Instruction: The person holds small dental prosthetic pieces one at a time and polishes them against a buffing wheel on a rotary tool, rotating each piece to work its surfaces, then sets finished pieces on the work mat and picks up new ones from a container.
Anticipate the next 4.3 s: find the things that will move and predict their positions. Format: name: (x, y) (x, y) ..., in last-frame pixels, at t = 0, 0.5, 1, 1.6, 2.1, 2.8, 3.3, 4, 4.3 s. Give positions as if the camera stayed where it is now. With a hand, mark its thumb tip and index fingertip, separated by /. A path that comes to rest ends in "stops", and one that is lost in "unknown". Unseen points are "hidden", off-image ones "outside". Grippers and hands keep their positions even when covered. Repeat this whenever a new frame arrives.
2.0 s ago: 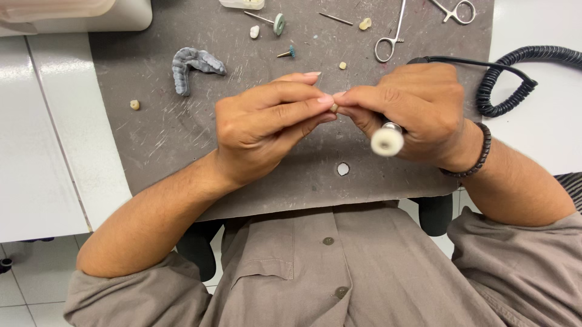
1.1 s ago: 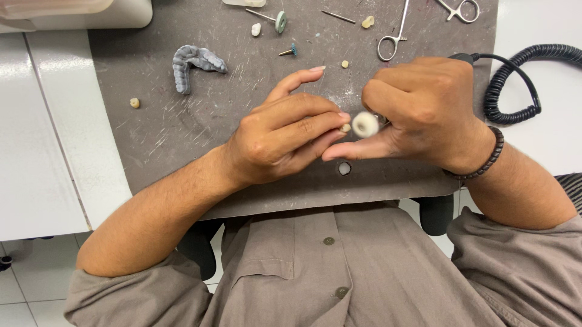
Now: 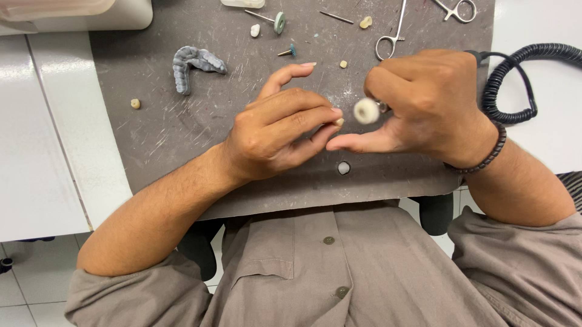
small ivory dental crown: (339, 122) (333, 111) (341, 109) (335, 107) (331, 118) (338, 133) (334, 135) (335, 145) (331, 150)
corded rotary handpiece with white buffing wheel: (421, 84) (404, 105) (410, 103) (406, 103) (405, 106) (414, 90) (414, 94) (412, 93) (408, 96)
left hand: (336, 127)/(336, 115) (328, 121)/(324, 113) (328, 115)/(335, 101) (321, 113)/(327, 103) (321, 120)/(321, 114) (327, 134)/(326, 127) (326, 136)/(325, 129) (325, 148)/(311, 140) (327, 156)/(299, 132)
right hand: (337, 142)/(392, 100) (334, 123)/(338, 104) (339, 112)/(342, 98) (341, 109)/(339, 95) (342, 117)/(334, 108) (324, 148)/(386, 118) (320, 149)/(383, 122) (325, 153)/(386, 125) (323, 155)/(369, 128)

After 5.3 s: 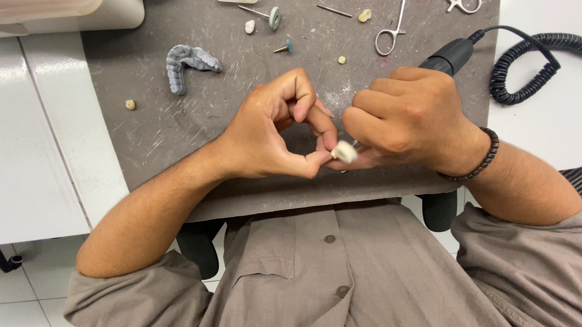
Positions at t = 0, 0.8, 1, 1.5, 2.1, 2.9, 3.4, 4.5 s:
small ivory dental crown: (334, 154) (327, 132) (328, 132) (331, 131) (335, 147) stops
corded rotary handpiece with white buffing wheel: (410, 94) (411, 102) (402, 105) (402, 105) (408, 92) stops
left hand: (324, 154)/(297, 117) (321, 136)/(296, 103) (318, 138)/(306, 103) (322, 132)/(321, 69) (326, 151)/(329, 91) (322, 150)/(329, 92) (322, 146)/(325, 88) (319, 154)/(327, 91)
right hand: (322, 155)/(382, 130) (344, 136)/(351, 124) (345, 142)/(331, 130) (342, 139)/(342, 124) (325, 149)/(376, 126) (323, 153)/(373, 127) (325, 144)/(376, 131) (328, 143)/(370, 129)

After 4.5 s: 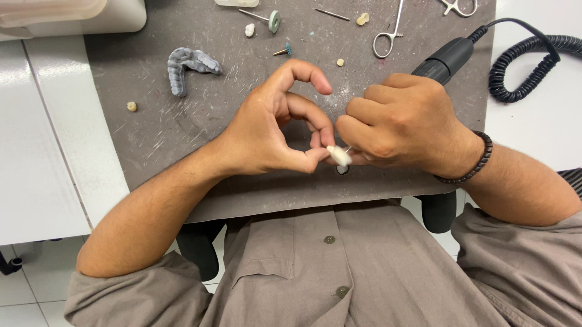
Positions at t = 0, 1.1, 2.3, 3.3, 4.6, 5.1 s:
small ivory dental crown: (330, 149) (331, 117) (337, 145) (337, 149) hidden (329, 117)
corded rotary handpiece with white buffing wheel: (407, 96) (411, 103) (416, 88) (410, 92) (403, 100) (407, 98)
left hand: (318, 155)/(326, 92) (326, 127)/(333, 117) (327, 152)/(333, 147) (331, 154)/(330, 151) (325, 130)/(329, 120) (323, 124)/(329, 113)
right hand: (327, 144)/(369, 130) (339, 129)/(334, 112) (328, 142)/(383, 121) (325, 157)/(377, 126) (339, 132)/(335, 115) (351, 123)/(338, 113)

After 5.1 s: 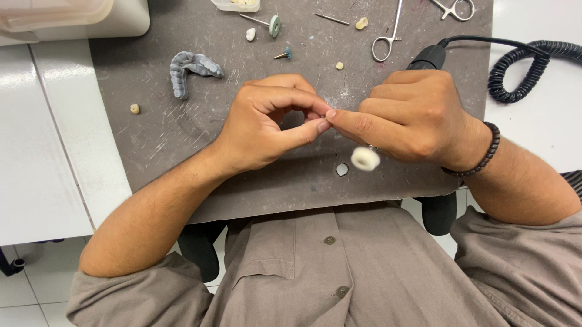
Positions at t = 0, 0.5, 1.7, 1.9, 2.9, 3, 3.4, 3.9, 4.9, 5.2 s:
small ivory dental crown: (328, 120) (339, 145) (336, 147) (337, 146) (331, 120) (331, 118) (338, 127) (336, 143) (336, 133) (334, 128)
corded rotary handpiece with white buffing wheel: (405, 101) (408, 88) (403, 95) (406, 93) (400, 104) (401, 103) (412, 84) (410, 89) (408, 92) (404, 98)
left hand: (323, 126)/(328, 116) (332, 150)/(337, 143) (332, 152)/(331, 146) (331, 152)/(332, 146) (327, 128)/(333, 116) (325, 124)/(334, 114) (328, 130)/(333, 127) (329, 147)/(334, 141) (330, 138)/(333, 135) (325, 126)/(328, 119)
right hand: (350, 125)/(337, 115) (332, 151)/(376, 119) (324, 151)/(370, 125) (327, 151)/(374, 123) (336, 131)/(335, 113) (340, 127)/(340, 111) (333, 134)/(377, 108) (327, 146)/(375, 122) (329, 134)/(374, 120) (340, 131)/(330, 117)

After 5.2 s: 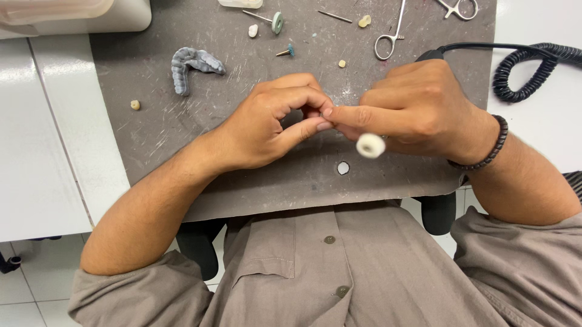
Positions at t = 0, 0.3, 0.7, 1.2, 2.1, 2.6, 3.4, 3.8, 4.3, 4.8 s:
small ivory dental crown: (335, 126) (334, 122) (339, 133) (344, 147) (340, 131) (339, 126) (342, 139) (340, 137) (334, 117) (333, 113)
corded rotary handpiece with white buffing wheel: (406, 97) (403, 98) (406, 97) (411, 88) (418, 88) (413, 92) (412, 91) (412, 91) (417, 89) (406, 99)
left hand: (327, 124)/(330, 117) (329, 133)/(328, 120) (329, 120)/(332, 112) (338, 150)/(343, 144) (333, 133)/(339, 133) (332, 130)/(338, 132) (337, 142)/(339, 139) (336, 140)/(340, 139) (325, 121)/(333, 120) (327, 119)/(333, 111)
right hand: (342, 130)/(332, 115) (338, 127)/(339, 113) (339, 122)/(345, 109) (330, 154)/(382, 121) (328, 131)/(391, 112) (326, 136)/(382, 115) (324, 140)/(377, 116) (329, 137)/(380, 116) (335, 124)/(368, 101) (347, 128)/(344, 108)

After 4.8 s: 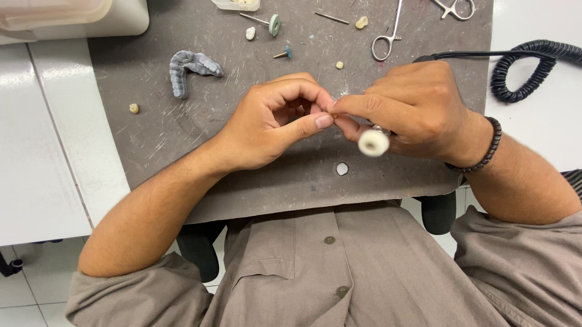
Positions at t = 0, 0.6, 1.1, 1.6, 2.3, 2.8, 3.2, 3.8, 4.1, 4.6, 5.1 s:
small ivory dental crown: (332, 114) (333, 128) (336, 139) (338, 150) (327, 117) (336, 129) (333, 142) (333, 142) (332, 138) (327, 131) (330, 122)
left hand: (326, 120)/(331, 112) (327, 133)/(330, 130) (330, 148)/(335, 144) (333, 154)/(335, 147) (326, 128)/(326, 110) (329, 136)/(331, 128) (325, 148)/(331, 140) (327, 149)/(332, 141) (328, 148)/(330, 140) (324, 138)/(323, 129) (327, 128)/(329, 118)
right hand: (346, 129)/(343, 109) (332, 128)/(353, 105) (321, 152)/(384, 126) (321, 155)/(384, 124) (337, 120)/(333, 109) (338, 126)/(358, 105) (329, 142)/(373, 121) (327, 141)/(373, 121) (329, 142)/(371, 125) (357, 138)/(332, 121) (338, 133)/(335, 116)

